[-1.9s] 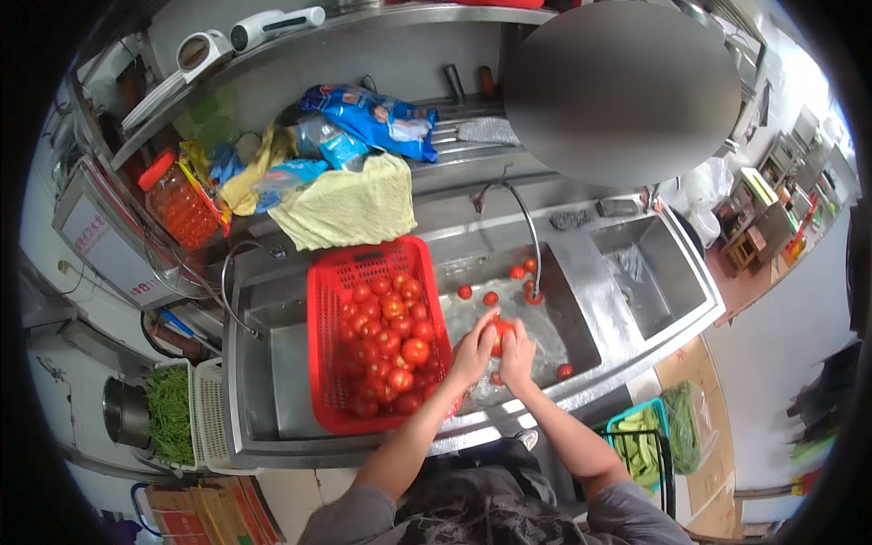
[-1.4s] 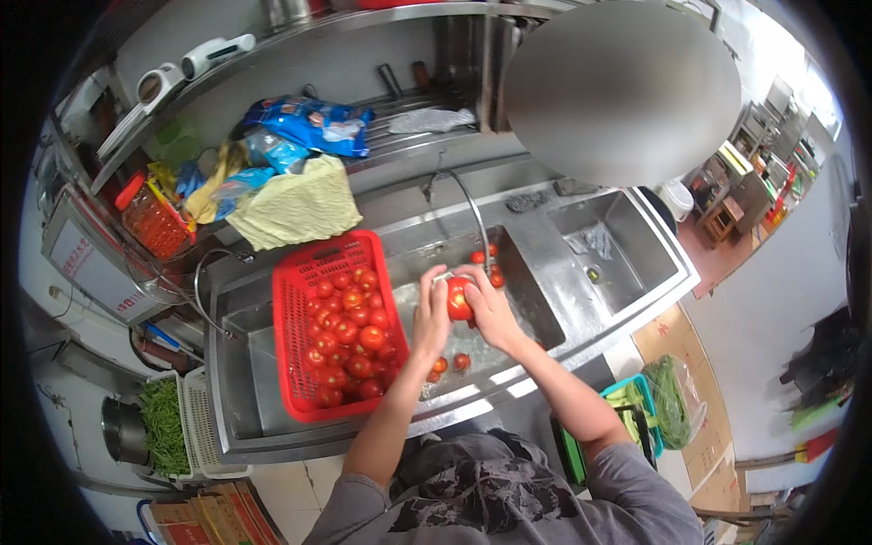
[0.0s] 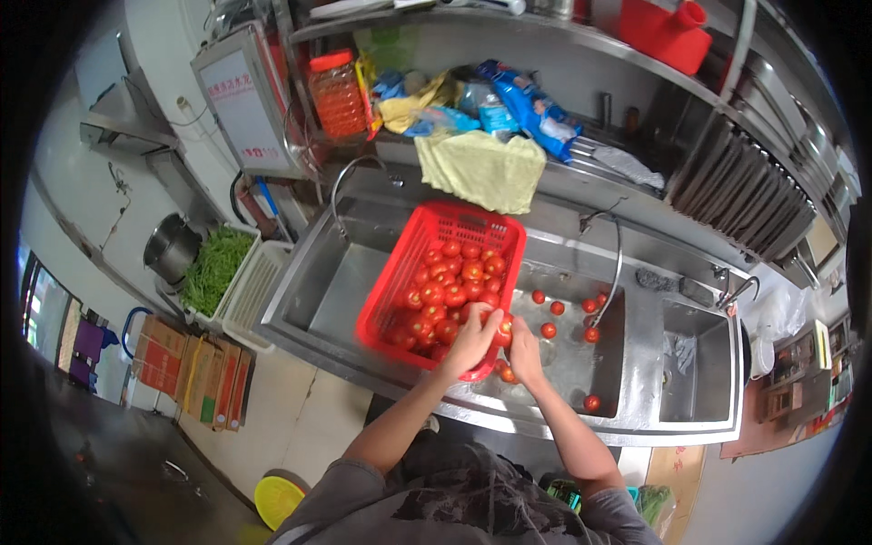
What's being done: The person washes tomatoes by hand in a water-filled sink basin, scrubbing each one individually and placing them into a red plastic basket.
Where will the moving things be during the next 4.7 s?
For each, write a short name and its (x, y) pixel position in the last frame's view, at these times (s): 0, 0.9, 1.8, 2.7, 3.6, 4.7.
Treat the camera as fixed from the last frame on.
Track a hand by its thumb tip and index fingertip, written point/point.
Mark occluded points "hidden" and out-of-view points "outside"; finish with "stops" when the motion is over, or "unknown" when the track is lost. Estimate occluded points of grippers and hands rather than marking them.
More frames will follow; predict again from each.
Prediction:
red tomato: (501, 330) (473, 343) hidden hidden hidden hidden
red tomato: (591, 334) (591, 334) (591, 334) (589, 338) (562, 364) (573, 335)
left hand: (495, 315)/(486, 311) (470, 342)/(466, 331) (551, 368)/(551, 368) (584, 338)/(576, 337) (549, 351)/(549, 373) (573, 325)/(568, 323)
right hand: (518, 321)/(507, 328) (477, 344)/(492, 340) (568, 373)/(565, 371) (584, 343)/(589, 341) (566, 358)/(556, 367) (594, 330)/(579, 330)

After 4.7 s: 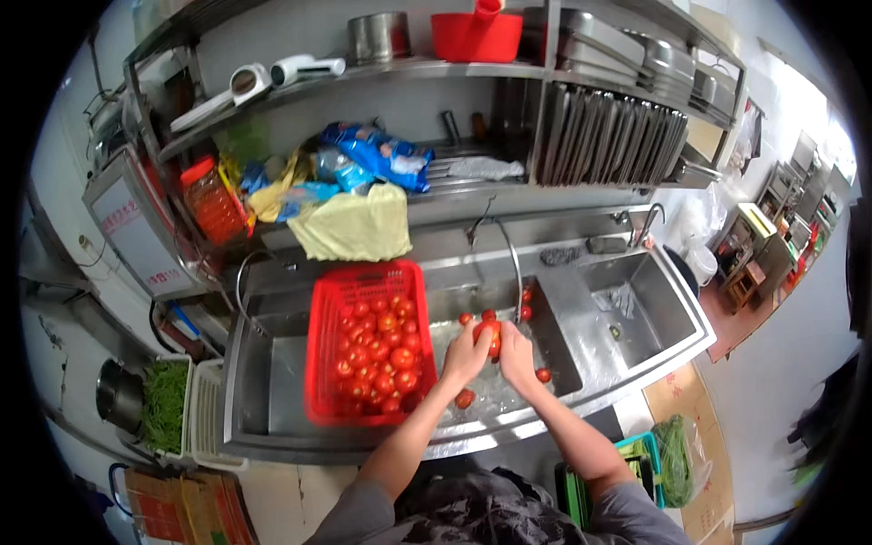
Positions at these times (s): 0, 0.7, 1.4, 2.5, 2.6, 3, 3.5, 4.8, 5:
red tomato: (489, 337) (551, 328) (434, 372) hidden hidden hidden hidden hidden hidden
red tomato: hidden hidden (513, 338) (513, 338) (513, 338) (513, 338) (515, 347) (498, 368) (496, 371)
left hand: (485, 328)/(481, 329) (530, 320)/(529, 313) (423, 367)/(421, 374) (440, 354)/(443, 353) (459, 356)/(461, 355) (504, 357)/(504, 359) (513, 340)/(512, 336) (501, 347)/(500, 355) (490, 369)/(484, 374)
right hand: (507, 323)/(496, 330) (553, 327)/(537, 311) (441, 361)/(443, 366) (462, 364)/(457, 361) (480, 365)/(475, 363) (530, 358)/(525, 357) (524, 336)/(522, 326) (507, 341)/(506, 341) (499, 371)/(496, 368)

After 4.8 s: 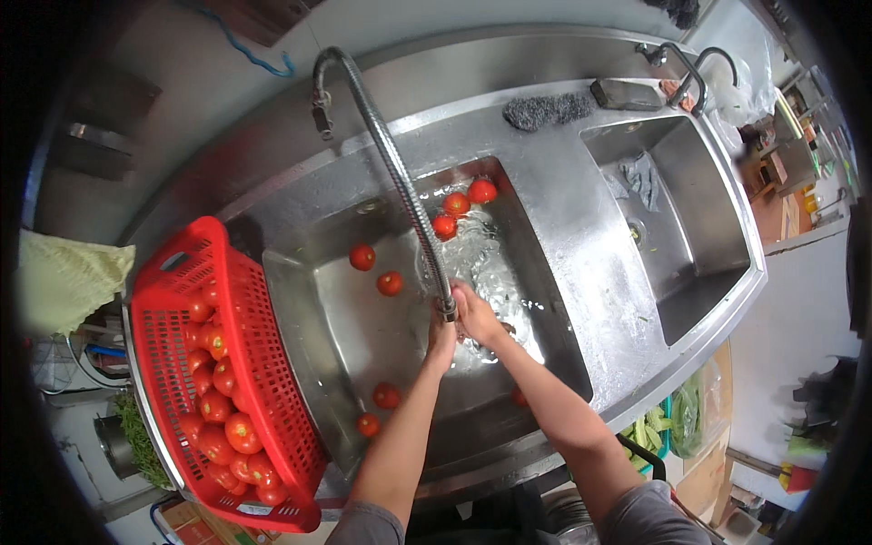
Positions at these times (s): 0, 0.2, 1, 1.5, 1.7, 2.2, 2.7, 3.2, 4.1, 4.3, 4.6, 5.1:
red tomato: (446, 334) (443, 340) (394, 424) (378, 489) (391, 470) (449, 513) (389, 514) (293, 492) hidden hidden hidden hidden
red tomato: hidden hidden hidden hidden hidden hidden hidden hidden (384, 452) (384, 452) (407, 434) (431, 414)
left hand: (445, 299)/(449, 302) (433, 336)/(427, 334) (362, 399)/(403, 411) (326, 490)/(375, 470) (359, 447)/(423, 424) (406, 535)/(428, 485) (357, 535)/(363, 505) (268, 486)/(290, 472) (243, 489)/(230, 483) (291, 494)/(288, 485) (415, 424)/(412, 409) (448, 423)/(423, 402)
right hand: (454, 294)/(453, 285) (444, 349)/(442, 335) (412, 432)/(412, 412) (401, 498)/(394, 468) (434, 527)/(415, 468) outside/(439, 502) (401, 527)/(384, 508) (294, 493)/(304, 477) (273, 485)/(281, 476) (374, 453)/(375, 442) (493, 399)/(494, 386) (500, 368)/(515, 344)

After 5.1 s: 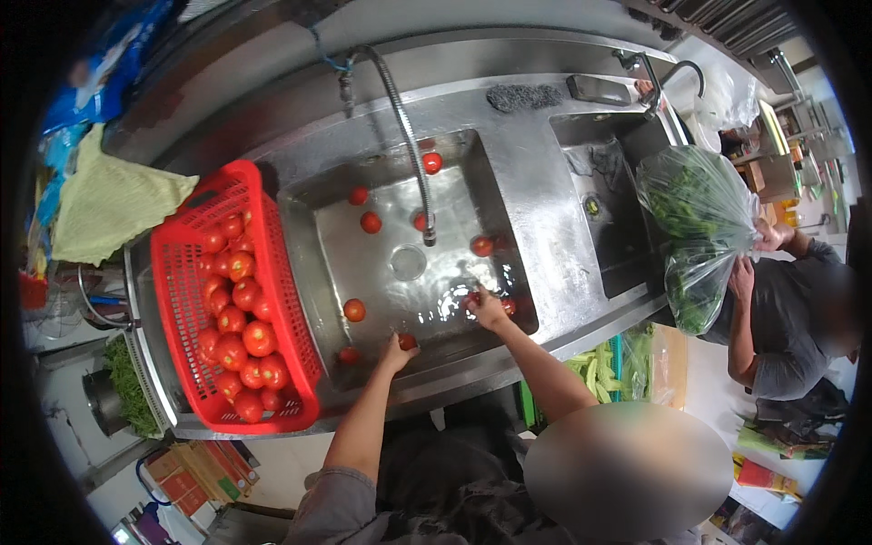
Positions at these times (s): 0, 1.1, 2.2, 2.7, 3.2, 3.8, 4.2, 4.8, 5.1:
red tomato: (473, 300) (433, 312) (381, 320) (348, 297) (275, 300) (259, 252) (255, 254) hidden hidden
red tomato: (406, 342) (409, 322) (367, 316) (337, 287) (271, 297) (229, 276) (235, 254) hidden hidden
left hand: (420, 348)/(400, 330) (412, 315)/(409, 313) (365, 327)/(368, 309) (353, 313)/(341, 271) (266, 307)/(272, 288) (214, 263)/(227, 264) (221, 248)/(228, 249) (278, 283)/(288, 274) (390, 323)/(398, 313)
right hand: (466, 302)/(479, 284) (424, 302)/(434, 309) (381, 323)/(390, 305) (351, 304)/(359, 270) (270, 305)/(282, 278) (253, 257)/(272, 243) (251, 258)/(263, 238) (322, 323)/(316, 311) (413, 322)/(409, 309)

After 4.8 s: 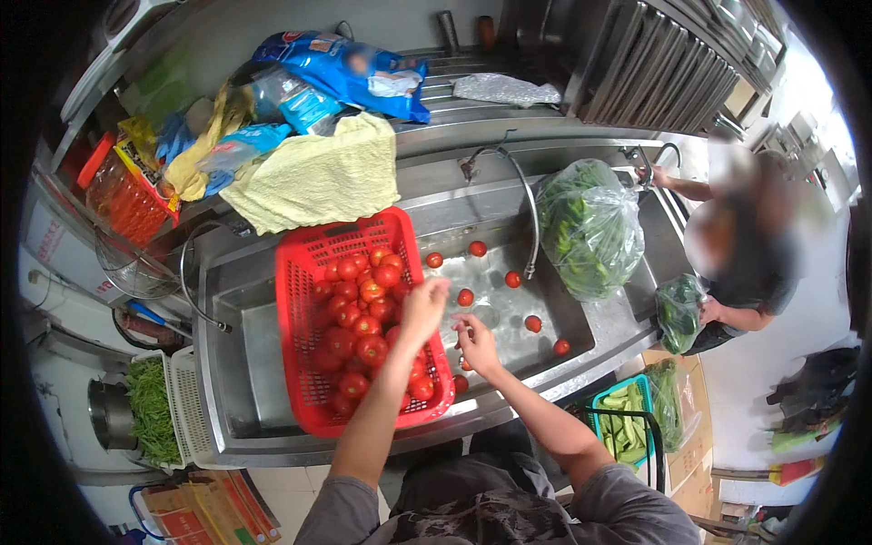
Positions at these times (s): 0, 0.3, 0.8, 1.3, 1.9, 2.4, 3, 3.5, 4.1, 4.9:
red tomato: (533, 323) (533, 323) (533, 323) (502, 340) (500, 341) (513, 329) (511, 301) (477, 301) (426, 320) (403, 379)
left hand: (443, 287)/(447, 283) (504, 333)/(507, 328) (502, 352)/(502, 348) (495, 338)/(491, 342) (487, 340)/(497, 344) (507, 313)/(504, 324) (506, 296)/(497, 298) (489, 296)/(477, 288) (427, 321)/(417, 307) (398, 367)/(395, 360)
right hand: (462, 325)/(456, 317) (516, 336)/(512, 328) (529, 335)/(540, 314) (507, 342)/(509, 331) (503, 339)/(500, 340) (520, 316)/(512, 324) (519, 297)/(513, 302) (500, 297)/(493, 292) (445, 314)/(437, 313) (407, 367)/(418, 374)

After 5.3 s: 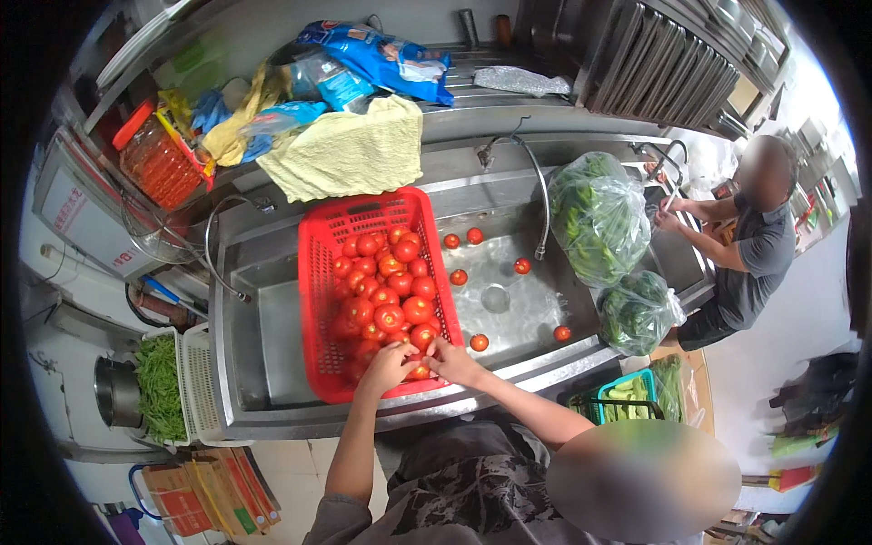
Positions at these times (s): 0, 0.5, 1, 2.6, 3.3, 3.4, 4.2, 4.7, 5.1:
red tomato: (522, 266) (522, 266) (522, 266) (517, 318) (541, 315) (547, 314) (558, 288) (558, 275) (482, 287)
left hand: (417, 360)/(412, 351) (488, 322)/(490, 320) (495, 312)/(495, 308) (512, 316)/(517, 317) (532, 317)/(533, 305) (528, 307)/(531, 302) (520, 296)/(510, 282) (540, 266)/(535, 251) (463, 277)/(468, 266)
right hand: (425, 359)/(433, 355) (494, 328)/(488, 327) (538, 303)/(534, 300) (522, 314)/(519, 315) (547, 310)/(539, 306) (553, 305)/(544, 305) (557, 279)/(549, 280) (555, 259)/(545, 241) (485, 253)/(479, 241)

